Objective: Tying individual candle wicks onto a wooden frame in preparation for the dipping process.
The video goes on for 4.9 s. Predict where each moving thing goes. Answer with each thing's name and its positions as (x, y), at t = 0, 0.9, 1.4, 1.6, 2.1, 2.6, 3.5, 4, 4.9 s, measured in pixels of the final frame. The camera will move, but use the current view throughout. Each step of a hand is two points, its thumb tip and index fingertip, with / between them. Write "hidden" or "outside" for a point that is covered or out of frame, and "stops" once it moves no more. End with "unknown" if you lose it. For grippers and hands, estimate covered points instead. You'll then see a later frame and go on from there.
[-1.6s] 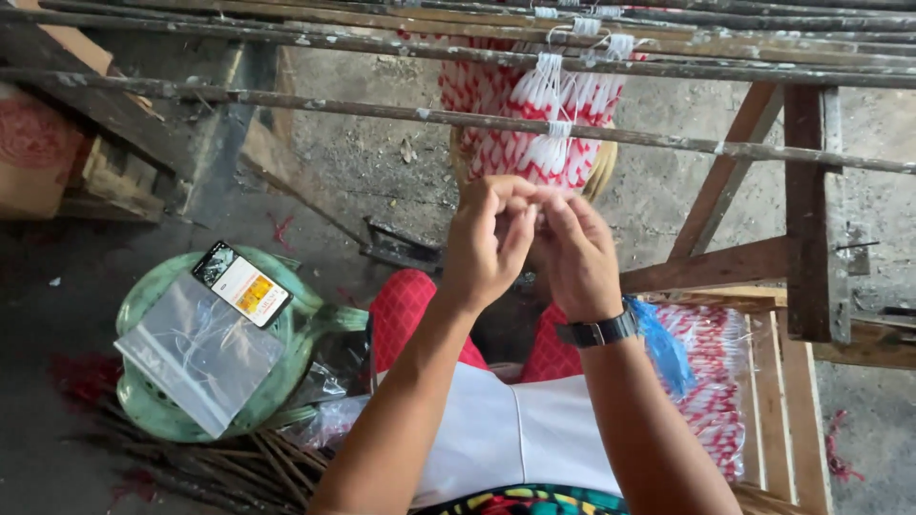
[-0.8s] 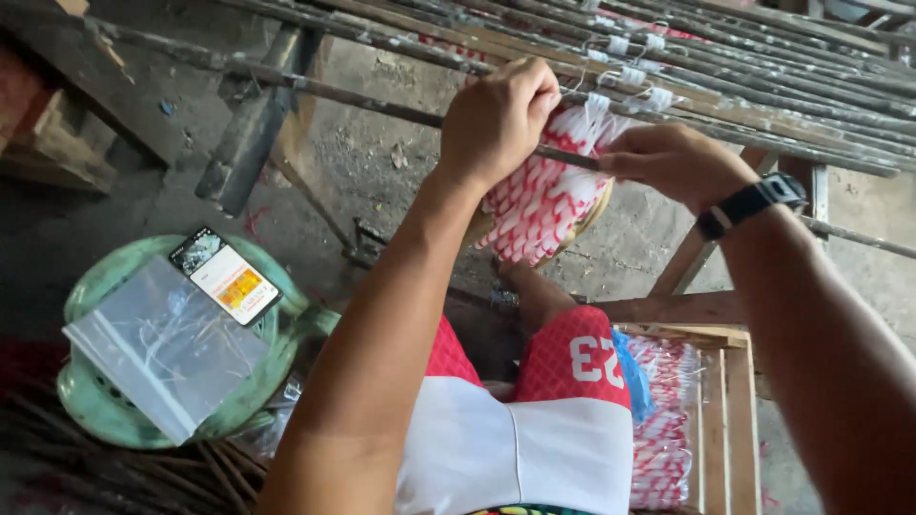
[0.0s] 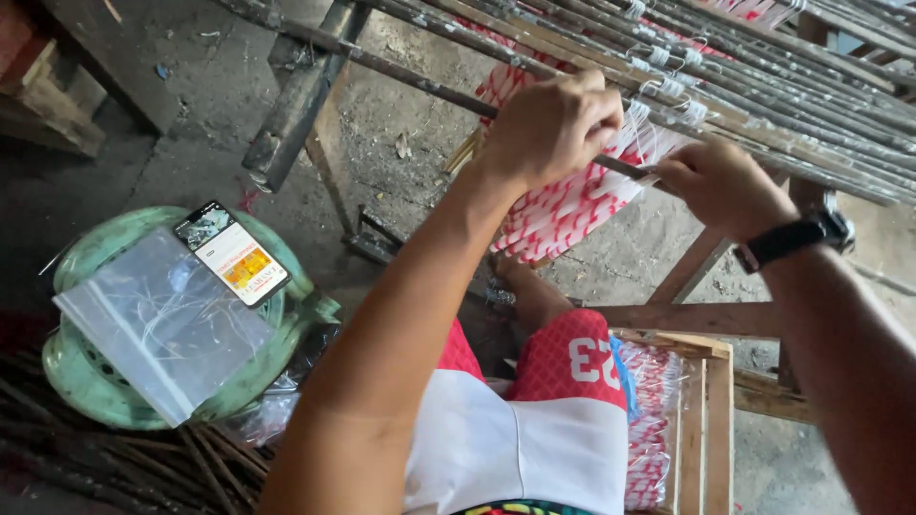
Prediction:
short white string: (630, 129) (643, 166) (644, 166) (643, 166) (646, 166) (549, 130) (562, 112) (768, 132) (767, 135)
left hand: (614, 123)/(602, 131) (633, 162)/(635, 159) (632, 168)/(639, 153) (632, 166)/(638, 154) (645, 161)/(637, 155) (635, 164)/(628, 175) (648, 176)/(636, 173) (718, 136)/(697, 142) (747, 157)/(731, 155)
right hand: (659, 165)/(668, 197) (659, 167)/(658, 190) (661, 169)/(658, 189) (659, 169)/(659, 187) (657, 167)/(658, 185) (649, 165)/(650, 176) (665, 167)/(664, 161) (837, 131)/(830, 148) (767, 146)/(774, 157)

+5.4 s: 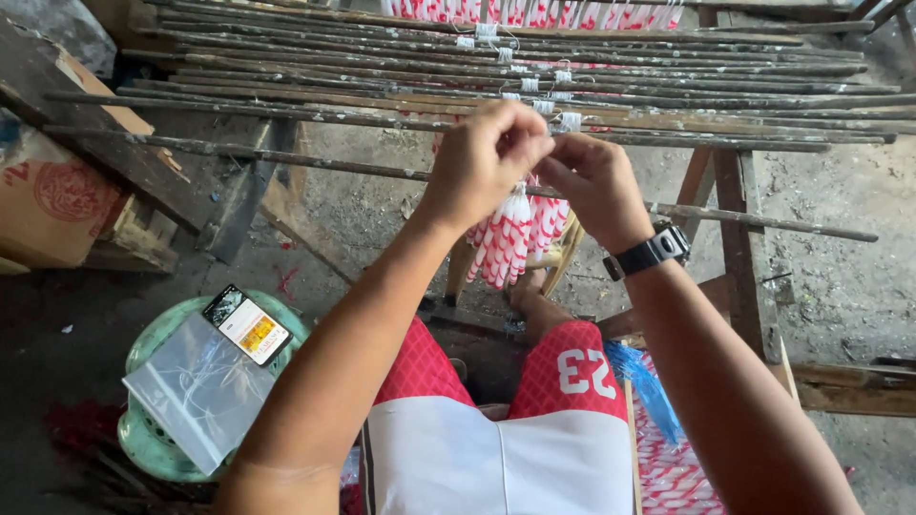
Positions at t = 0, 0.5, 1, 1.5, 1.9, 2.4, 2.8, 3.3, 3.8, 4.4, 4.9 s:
short white string: (548, 143) (546, 151) (555, 154) (546, 151) (542, 151) (547, 156) (553, 158) stops
left hand: (539, 137)/(539, 133) (546, 168)/(543, 161) (559, 162)/(555, 161) (531, 156)/(529, 165) (539, 160)/(541, 166) (545, 165)/(541, 166) (550, 168)/(547, 167) (553, 165)/(551, 163) (549, 160)/(546, 160) (553, 159)/(550, 166) (560, 164)/(554, 165)
right hand: (538, 163)/(535, 162) (545, 141)/(550, 150) (554, 142)/(557, 145) (564, 138)/(562, 144) (557, 149)/(550, 139) (550, 149)/(556, 155) (547, 151)/(552, 151) (554, 155)/(556, 149) (556, 166)/(553, 148) (585, 144)/(569, 127) (565, 155)/(565, 160)

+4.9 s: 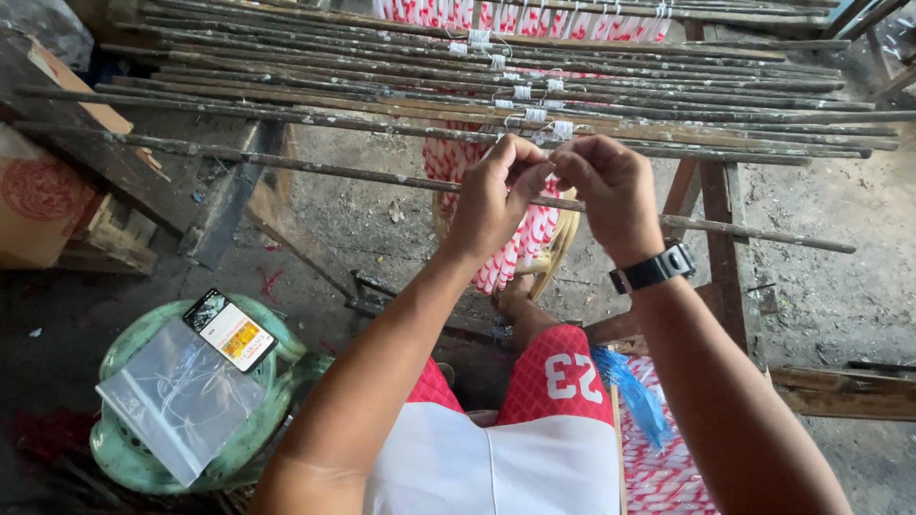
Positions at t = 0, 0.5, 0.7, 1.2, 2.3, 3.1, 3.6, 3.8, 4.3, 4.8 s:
short white string: (551, 157) (552, 159) (551, 157) (560, 173) (532, 198) (541, 197) (536, 185) (531, 190) (549, 192) hidden
left hand: (551, 165)/(545, 166) (552, 160)/(551, 167) (556, 168)/(553, 167) (555, 183)/(555, 174) (535, 196)/(531, 199) (533, 191)/(537, 191) (526, 177)/(531, 191) (525, 173)/(529, 184) (540, 188)/(549, 182) (581, 200)/(591, 191)
right hand: (556, 156)/(555, 161) (563, 164)/(555, 157) (552, 157)/(551, 155) (555, 170)/(570, 172) (540, 196)/(545, 195) (548, 190)/(548, 190) (536, 190)/(546, 184) (527, 200)/(540, 194) (555, 189)/(555, 191) (550, 216)/(552, 200)

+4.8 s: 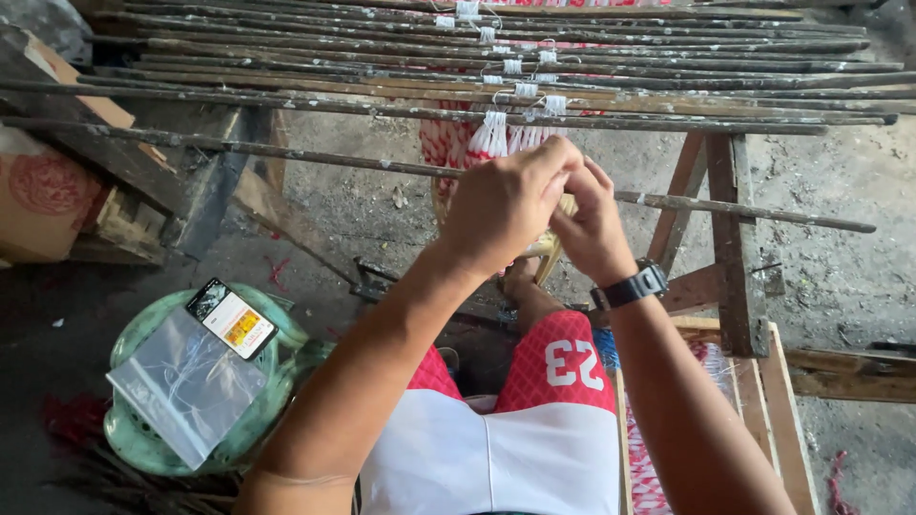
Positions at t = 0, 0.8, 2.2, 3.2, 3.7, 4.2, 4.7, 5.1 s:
dark wax-spotted wooden rod: (437, 172) (437, 172) (430, 126) (428, 135) (441, 126) (444, 134) stops
bunch of red-and-white striped candles: (471, 242) (471, 242) (482, 201) (505, 212) stops
light brown wooden rod: hidden hidden outside hidden hidden (418, 52) (422, 184) (422, 187)
set of red-and-white striped candles: hidden hidden outside outside (480, 35) (456, 199) (424, 225) (423, 239)
left hand: (564, 181)/(575, 171) (512, 168)/(508, 167) (453, 69)/(451, 53) (448, 64)/(444, 47) (464, 121)/(453, 88) (432, 335)/(426, 321) (431, 344)/(420, 333) (412, 334)/(408, 321)
right hand: (539, 199)/(541, 181) (531, 167)/(527, 179) outside outside unknown

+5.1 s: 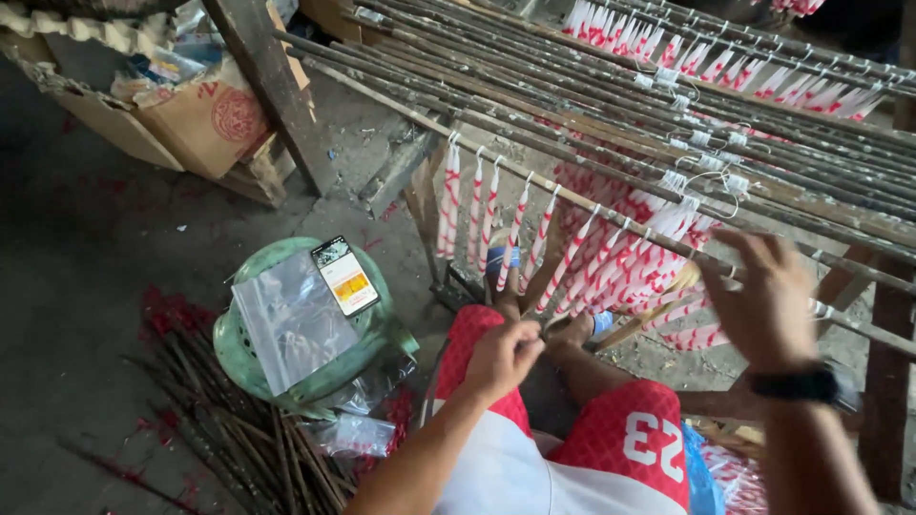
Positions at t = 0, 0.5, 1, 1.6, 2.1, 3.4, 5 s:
light brown wooden rod: (601, 210) (597, 212) (604, 214) (616, 214) (612, 211) (647, 223) (687, 241)
set of red-and-white striped candles: (575, 257) (575, 257) (578, 258) (590, 248) (608, 251) (600, 261) (609, 266)
left hand: (535, 341)/(533, 327) (497, 209)/(480, 175) (503, 207)/(469, 157) (520, 210)/(499, 168) (620, 276)/(614, 235) (684, 311)/(700, 266) (661, 252)/(636, 235)
right hand: (704, 265)/(715, 234) (820, 368)/(845, 309) (826, 367)/(858, 314) (830, 357)/(868, 304) (827, 354)/(868, 300) (834, 353)/(876, 298) (656, 289)/(676, 252)

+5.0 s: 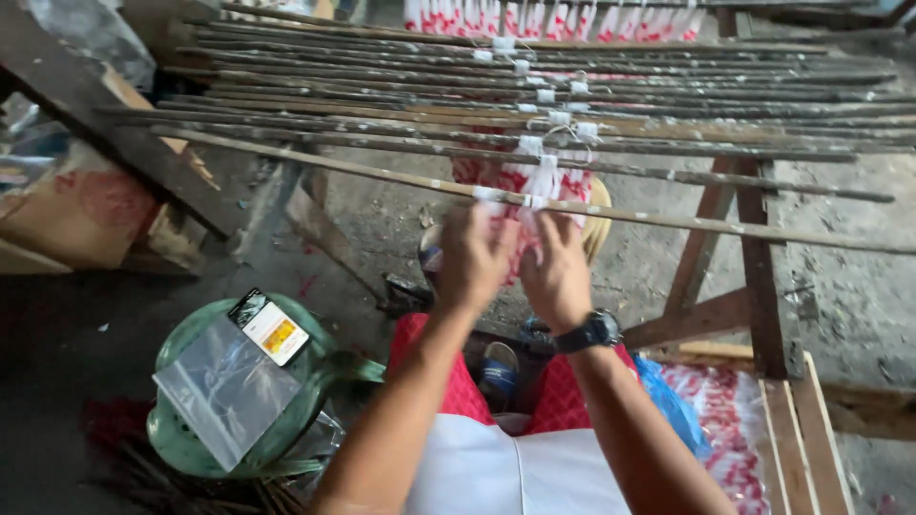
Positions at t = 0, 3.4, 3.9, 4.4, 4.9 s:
short white string: hidden (146, 318) (358, 318) (466, 316) (524, 306)
left hand: (511, 217)/(489, 207) (141, 349)/(138, 344) (353, 309)/(356, 314) (440, 301)/(441, 300) (510, 309)/(510, 303)
right hand: (532, 249)/(537, 211) (455, 297)/(446, 286) (429, 356)/(426, 311) (496, 340)/(492, 341) (544, 301)/(551, 306)

